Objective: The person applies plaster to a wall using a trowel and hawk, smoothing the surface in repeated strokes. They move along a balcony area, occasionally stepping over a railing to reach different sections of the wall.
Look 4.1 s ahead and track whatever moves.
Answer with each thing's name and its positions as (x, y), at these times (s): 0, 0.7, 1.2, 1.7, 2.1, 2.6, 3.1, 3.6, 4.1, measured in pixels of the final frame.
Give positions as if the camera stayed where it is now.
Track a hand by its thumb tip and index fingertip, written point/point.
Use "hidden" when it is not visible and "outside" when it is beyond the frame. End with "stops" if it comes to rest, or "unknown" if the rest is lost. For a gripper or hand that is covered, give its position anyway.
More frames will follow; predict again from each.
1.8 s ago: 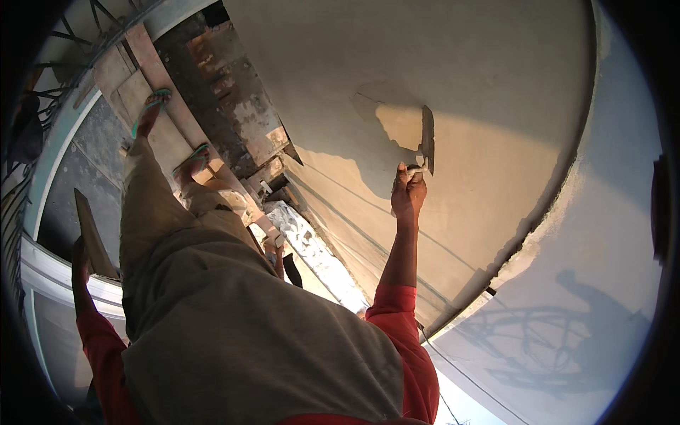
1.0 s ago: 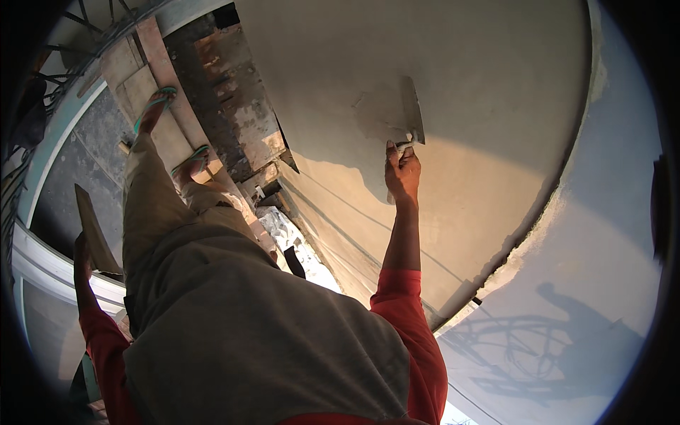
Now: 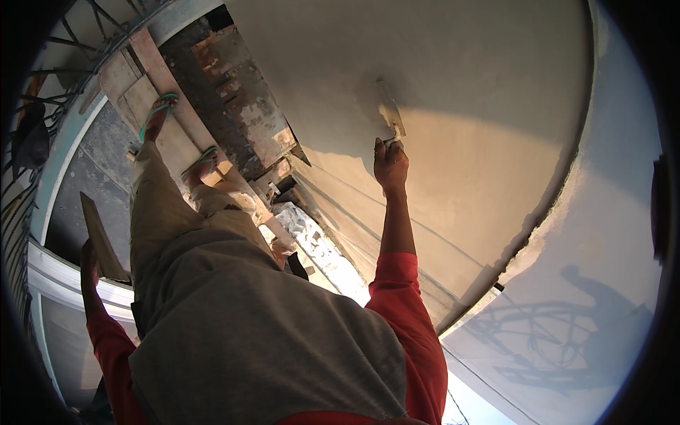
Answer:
steel trowel with wooden handle: (392, 115) (393, 133) (337, 129) (226, 86) (228, 126) (265, 240) (290, 223) (300, 230) (297, 163)
long rectangular plastering float (hawk): (102, 239) (99, 243) (96, 240) (146, 121) (170, 109) (204, 87) (231, 93) (283, 130) (270, 118)
left hand: (95, 240)/(99, 236) (92, 244)/(97, 241) (90, 244)/(93, 239) (128, 113)/(153, 105) (151, 82)/(170, 84) (189, 55)/(202, 65) (242, 69)/(245, 82) (298, 127)/(292, 136) (283, 107)/(290, 124)
right hand: (378, 140)/(383, 150) (379, 155)/(384, 166) (328, 155)/(337, 162) (242, 125)/(234, 143) (253, 158)/(244, 168) (268, 216)/(262, 210) (255, 228)/(248, 227) (284, 251)/(292, 245) (323, 190)/(332, 177)

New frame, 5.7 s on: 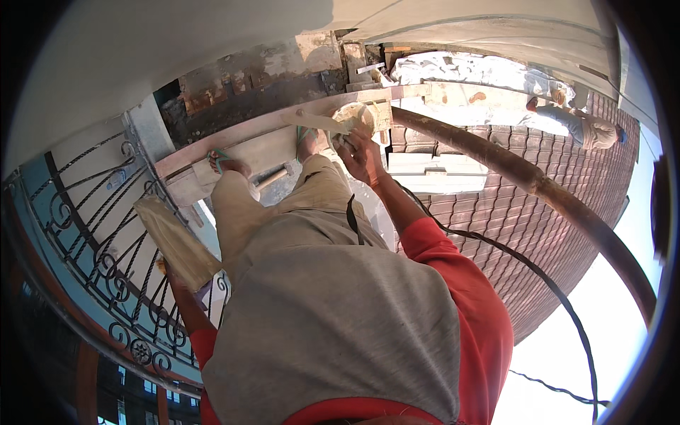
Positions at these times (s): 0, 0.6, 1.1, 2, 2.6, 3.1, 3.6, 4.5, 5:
steel trowel with wooden handle: (319, 123) (363, 128) (349, 120) stops
long rectangular plastering float (hawk): (176, 242) (163, 192) (178, 200) (200, 230) (156, 300) (159, 402) (177, 290) (222, 399) (196, 400)
orange plaster bucket: (354, 122) (354, 122) (355, 120) (347, 123) (346, 108) (275, 98) (164, 187) (115, 217) hidden
left hand: (165, 247)/(169, 238) (158, 196)/(156, 202) (176, 211)/(166, 216) (206, 244)/(193, 252) (179, 319)/(175, 323) (171, 409)/(165, 411) (195, 311)/(189, 311) (207, 385)/(208, 387) (199, 389)/(201, 391)
right hand: (334, 145)/(338, 137) (345, 148)/(349, 156) (357, 130)/(361, 126) (372, 125)/(378, 128) (357, 113)/(361, 105) (281, 104)/(283, 90) (173, 163)/(175, 164) (91, 211)/(98, 198) unknown

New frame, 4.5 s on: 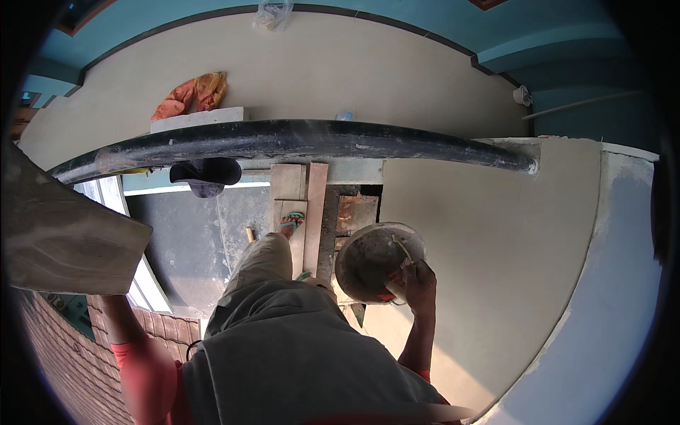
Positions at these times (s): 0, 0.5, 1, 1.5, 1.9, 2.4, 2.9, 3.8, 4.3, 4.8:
long rectangular plastering float (hawk): (69, 228) (58, 113) (49, 131) (72, 139) (68, 141) (59, 134) (62, 114) (57, 127) (153, 106) hidden
orange plaster bucket: (379, 262) (530, 256) (478, 60) (269, 55) (198, 102) (160, 130) hidden hidden (159, 135) (159, 135)
left hand: (93, 205)/(85, 192) (76, 146)/(69, 131) (62, 156)/(56, 147) (54, 150)/(57, 150) (52, 156)/(57, 152) (46, 140)/(56, 143) (64, 125)/(64, 150) (53, 127)/(65, 138) (43, 157)/(60, 151) (40, 146)/(57, 143)

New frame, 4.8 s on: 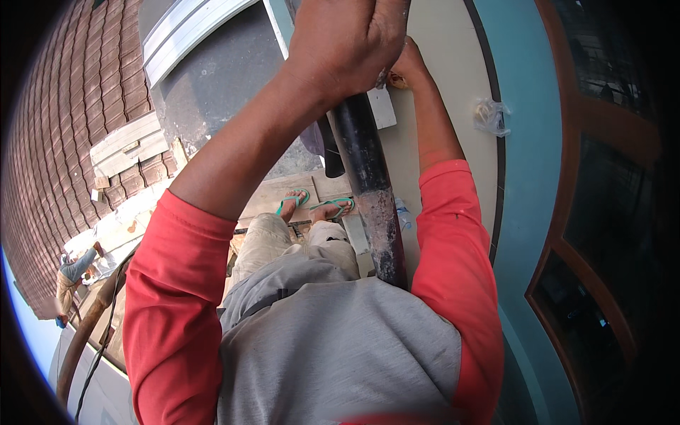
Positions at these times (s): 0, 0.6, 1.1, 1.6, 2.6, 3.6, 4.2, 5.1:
dark purple cap: (324, 147) (324, 147) (324, 147) (318, 133) (251, 70) (294, 60) (306, 51) (306, 51)
left hand: outside outside (317, 115)/(312, 116) (352, 156)/(348, 153) (279, 28)/(278, 32) (300, 50)/(299, 40) (418, 85)/(420, 40) (425, 95)/(416, 65)
right hand: (371, 42)/(376, 39) (449, 268)/(433, 245) (385, 269)/(426, 256) (390, 266)/(427, 259) (389, 268)/(425, 261) (383, 270)/(421, 262) (390, 265)/(430, 253) (434, 339)/(437, 318)

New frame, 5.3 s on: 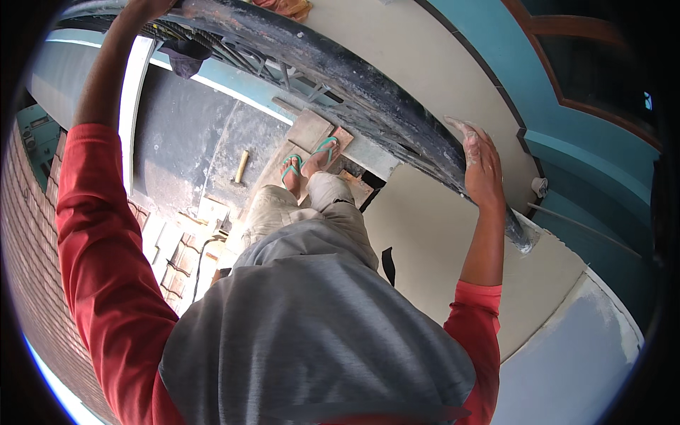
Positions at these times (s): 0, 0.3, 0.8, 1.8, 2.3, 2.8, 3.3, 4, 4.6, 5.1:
left hand: outside outside (147, 13)/outside (192, 75)/(240, 31) (202, 74)/(238, 48) (198, 75)/(232, 52) (202, 87)/(226, 61) (212, 84)/(234, 55) (188, 83)/(217, 60) (179, 73)/(220, 52)
right hand: (471, 133)/(455, 123) (441, 142)/(444, 133) (431, 153)/(436, 139) (439, 142)/(434, 143) (429, 152)/(433, 157) (420, 160)/(420, 169) (443, 61)/(451, 77) (501, 227)/(493, 241) (480, 228)/(474, 233) (472, 230)/(464, 236)

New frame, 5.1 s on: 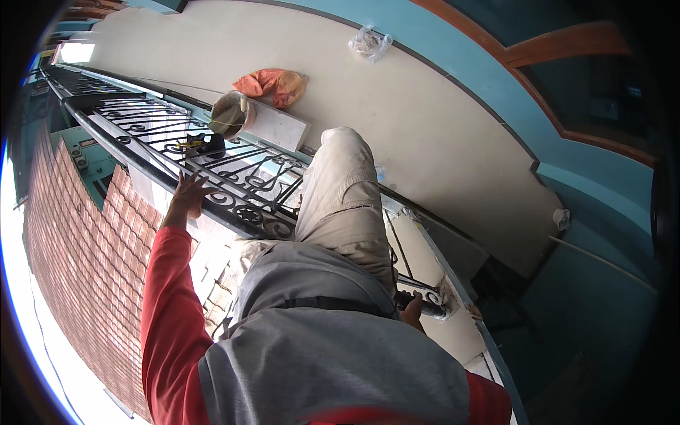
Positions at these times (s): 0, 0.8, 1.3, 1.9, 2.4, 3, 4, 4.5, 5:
left hand: (197, 208)/(217, 189) (124, 255)/(134, 255) (195, 180)/(189, 188) (199, 150)/(187, 169) (183, 204)/(178, 232) (184, 209)/(190, 239) unknown
right hand: (416, 290)/(412, 293) (411, 286)/(408, 290) (410, 288)/(406, 292) (421, 315)/(419, 317) (473, 217)/(471, 221) (467, 105)/(471, 106) (277, 79)/(274, 80) (294, 50)/(293, 49) (287, 64)/(285, 64)

